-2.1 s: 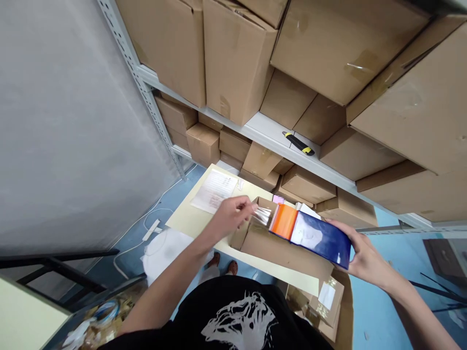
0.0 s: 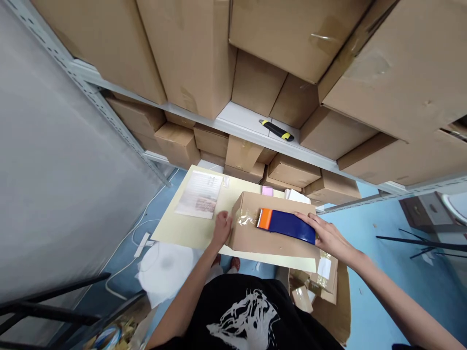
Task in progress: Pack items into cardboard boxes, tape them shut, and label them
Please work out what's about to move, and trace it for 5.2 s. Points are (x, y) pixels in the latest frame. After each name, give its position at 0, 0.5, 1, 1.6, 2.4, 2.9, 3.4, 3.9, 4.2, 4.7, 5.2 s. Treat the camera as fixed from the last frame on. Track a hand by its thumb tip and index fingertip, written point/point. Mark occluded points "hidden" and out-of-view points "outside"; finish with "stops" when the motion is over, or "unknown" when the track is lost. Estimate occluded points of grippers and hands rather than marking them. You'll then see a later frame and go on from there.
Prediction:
long brown cardboard box: (271, 229) (279, 235) (281, 227) (268, 229) (301, 250) (293, 252) (277, 250) stops
blue and orange tape dispenser: (286, 225) (293, 224) (347, 235) (331, 241) (302, 210) (290, 215) (305, 236) (310, 233) (309, 230) (316, 225) (327, 226)
left hand: (232, 211)/(231, 209) (254, 208)/(259, 196) (257, 213)/(259, 196) (235, 220)/(232, 223) (267, 205)/(261, 193) (258, 209)/(258, 199) (255, 211)/(258, 198) (264, 210)/(281, 202) (277, 201)/(290, 201) (285, 198)/(286, 200) (284, 197)/(286, 199)
right hand: (313, 234)/(295, 213) (314, 233)/(301, 207) (361, 242)/(351, 226) (338, 254)/(333, 231) (302, 210)/(303, 196) (293, 210)/(288, 217) (313, 231)/(304, 235) (309, 219)/(305, 232) (307, 216)/(305, 231) (315, 209)/(312, 225) (328, 205)/(326, 222)

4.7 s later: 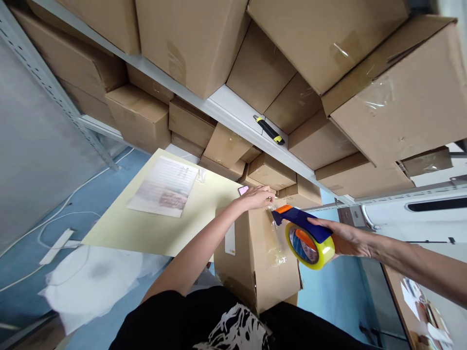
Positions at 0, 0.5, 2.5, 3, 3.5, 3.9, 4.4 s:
long brown cardboard box: (258, 253) (258, 254) (264, 255) (265, 254) (265, 248) (275, 252) (279, 257)
blue and orange tape dispenser: (304, 234) (312, 234) (312, 211) (294, 223) (284, 230) (278, 233) (283, 234)
left hand: (272, 203)/(271, 205) (270, 201)/(271, 204) (278, 203)/(278, 205) (279, 204)/(278, 205) (276, 199)/(272, 202) (276, 201)/(273, 203) (282, 216)/(279, 208)
right hand: (306, 219)/(299, 233) (315, 215)/(309, 230) (291, 207)/(305, 212) unknown

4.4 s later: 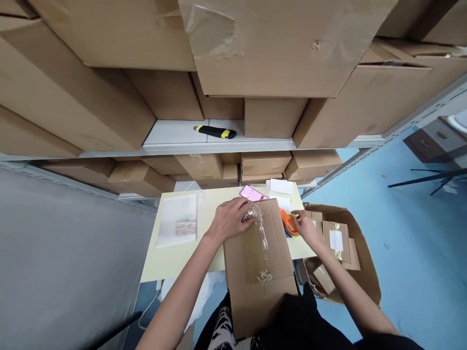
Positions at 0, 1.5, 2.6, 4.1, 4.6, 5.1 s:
long brown cardboard box: (259, 262) (262, 264) (260, 245) (212, 235) (240, 266) (229, 269)
left hand: (254, 216)/(252, 207) (242, 222)/(248, 220) (249, 201)/(243, 192) unknown
right hand: (291, 217)/(290, 215) (255, 224)/(258, 237) (292, 261)/(294, 267) (148, 315)/(158, 234) outside/(196, 302) (257, 299)/(254, 289)

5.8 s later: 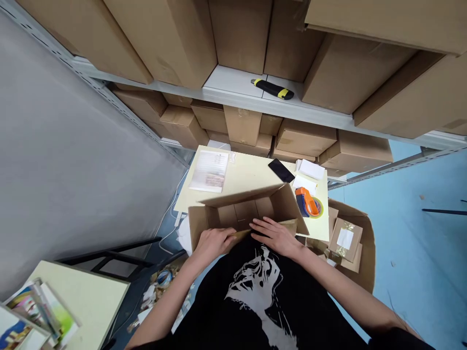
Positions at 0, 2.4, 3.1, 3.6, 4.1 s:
long brown cardboard box: (244, 218) (256, 216) (256, 216) (252, 206) (250, 210)
book in white foam sleeve: (209, 170) (183, 159) (204, 140) (235, 203) hidden
left hand: (233, 237)/(234, 235) (172, 165)/(173, 164) (202, 177)/(205, 167) (198, 204)/(202, 203) (201, 200)/(204, 194)

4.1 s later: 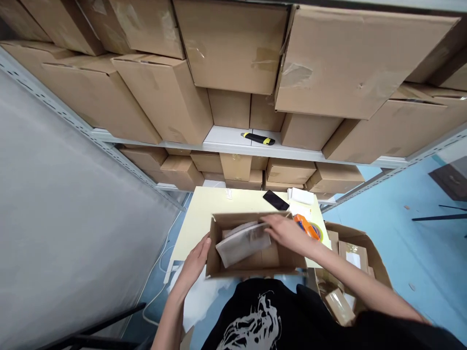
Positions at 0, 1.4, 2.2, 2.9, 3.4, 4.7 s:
long brown cardboard box: (255, 245) (248, 244) (245, 243) (247, 235) stops
blue and orange tape dispenser: (309, 228) (309, 228) (309, 228) (306, 226) (309, 225) (313, 219)
left hand: (209, 240)/(210, 234) (234, 221)/(231, 209) (239, 243)/(234, 230) (239, 236)/(233, 225) (238, 238)/(232, 226) (234, 228)/(231, 223)

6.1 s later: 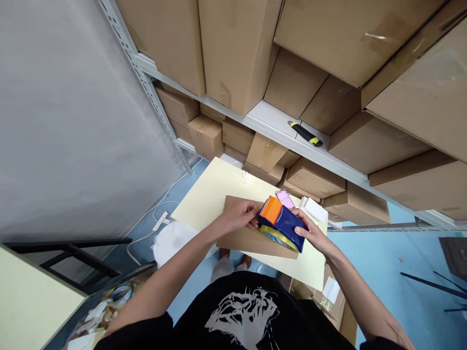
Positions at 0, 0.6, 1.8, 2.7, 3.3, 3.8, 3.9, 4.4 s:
blue and orange tape dispenser: (282, 224) (271, 218) (281, 227) (283, 233) (252, 225) (247, 223) (251, 220) (265, 222)
left hand: (262, 209)/(257, 217) (251, 204)/(247, 212) (228, 206)/(225, 217) (231, 222)/(222, 228) (216, 218)/(216, 224) (204, 216)/(203, 222) (206, 214)/(206, 220) (202, 212)/(204, 219)
right hand: (295, 229)/(289, 219) (274, 238)/(277, 210) (302, 240)/(286, 216) (302, 247)/(284, 221) (264, 237)/(260, 221) (260, 233)/(255, 217) (263, 230)/(259, 215) (280, 231)/(270, 214)

